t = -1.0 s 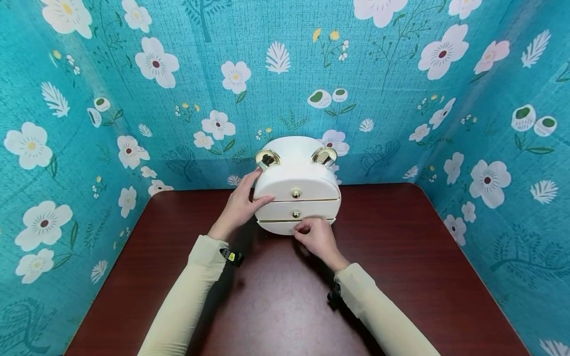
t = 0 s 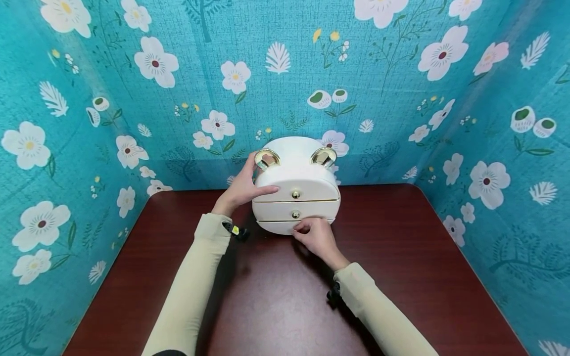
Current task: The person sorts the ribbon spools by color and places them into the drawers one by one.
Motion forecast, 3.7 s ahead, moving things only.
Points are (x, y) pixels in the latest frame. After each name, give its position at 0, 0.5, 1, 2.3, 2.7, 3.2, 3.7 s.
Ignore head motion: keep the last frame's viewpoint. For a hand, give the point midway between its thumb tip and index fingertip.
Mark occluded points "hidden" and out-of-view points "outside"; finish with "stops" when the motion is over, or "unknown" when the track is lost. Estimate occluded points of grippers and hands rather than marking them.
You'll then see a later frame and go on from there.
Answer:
right hand: (297, 231) (298, 230) (297, 229) (297, 224) (299, 216) (304, 224) (295, 222)

